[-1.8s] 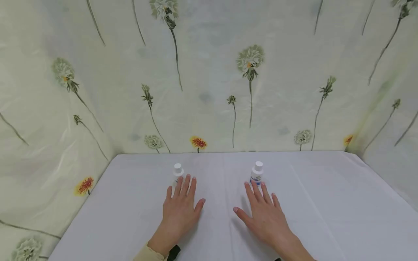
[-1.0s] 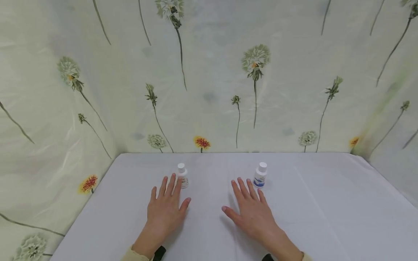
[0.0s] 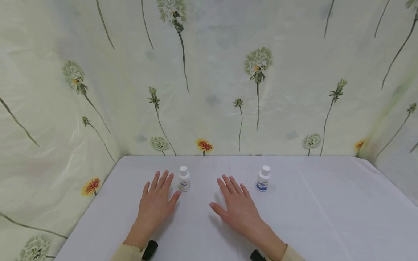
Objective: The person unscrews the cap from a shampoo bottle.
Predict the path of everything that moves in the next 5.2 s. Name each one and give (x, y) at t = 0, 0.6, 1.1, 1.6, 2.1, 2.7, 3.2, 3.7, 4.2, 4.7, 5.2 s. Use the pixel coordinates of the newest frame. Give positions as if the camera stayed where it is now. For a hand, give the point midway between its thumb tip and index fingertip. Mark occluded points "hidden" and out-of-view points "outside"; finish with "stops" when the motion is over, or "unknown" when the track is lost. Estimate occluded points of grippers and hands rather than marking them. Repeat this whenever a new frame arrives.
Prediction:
left hand: (185, 181) (185, 178) (185, 175) (186, 173) (189, 172) (190, 170) (191, 169) (192, 168) (193, 168) (194, 168) (199, 169)
right hand: (223, 189) (218, 186) (211, 184) (207, 182) (203, 179) (197, 177) (193, 179) (192, 179) (192, 180) (193, 180) (199, 181)

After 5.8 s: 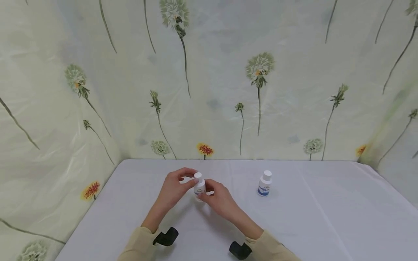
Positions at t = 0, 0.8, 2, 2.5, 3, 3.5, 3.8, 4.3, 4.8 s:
small white shampoo bottle with pale label: (200, 187) (209, 191) (220, 194) (224, 196) (230, 201) (233, 206) (235, 209) stops
small white screw cap: (198, 176) (207, 178) (218, 182) (222, 184) (228, 189) (232, 193) (232, 196) stops
left hand: (207, 175) (216, 177) (227, 180) (230, 182) (236, 187) (240, 191) (241, 194) (241, 193) (242, 196)
right hand: (206, 187) (215, 189) (225, 192) (229, 194) (235, 198) (239, 203) (239, 205) stops

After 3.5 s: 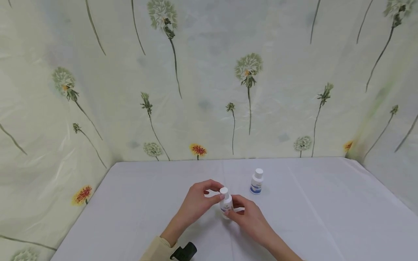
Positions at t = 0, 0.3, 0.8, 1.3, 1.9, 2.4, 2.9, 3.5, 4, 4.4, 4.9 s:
small white screw cap: (224, 191) (225, 194) (223, 195) (225, 197) (225, 199) (226, 198) (225, 197) (224, 198) (224, 197) (221, 195) (218, 199)

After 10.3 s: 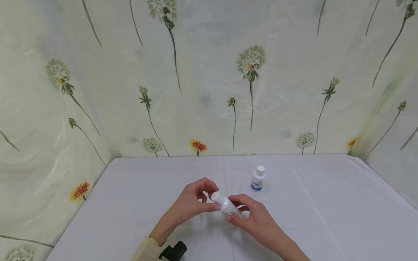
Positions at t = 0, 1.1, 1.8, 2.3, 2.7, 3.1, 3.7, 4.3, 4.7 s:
small white shampoo bottle with pale label: (228, 207) (227, 207) (229, 208) (231, 208) (230, 205) (230, 204) (231, 203) (233, 200) (233, 198)
right hand: (232, 205) (233, 205) (233, 205) (235, 205) (236, 204) (236, 203) (236, 201) (237, 197) (237, 196)

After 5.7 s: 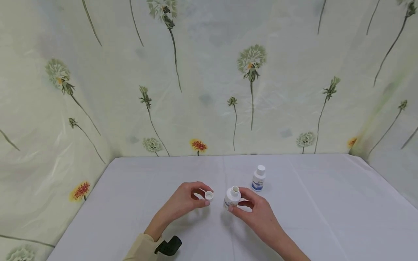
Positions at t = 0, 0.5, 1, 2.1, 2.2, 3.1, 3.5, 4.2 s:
small white shampoo bottle with pale label: (232, 198) (229, 196) (223, 194) (210, 182) (209, 181) (203, 177) stops
small white screw cap: (209, 196) (203, 194) (197, 190) (186, 181) stops
left hand: (219, 196) (214, 193) (207, 190) (197, 181) (196, 180) stops
right hand: (236, 196) (234, 194) (228, 192) (216, 179) (215, 179) (209, 175) stops

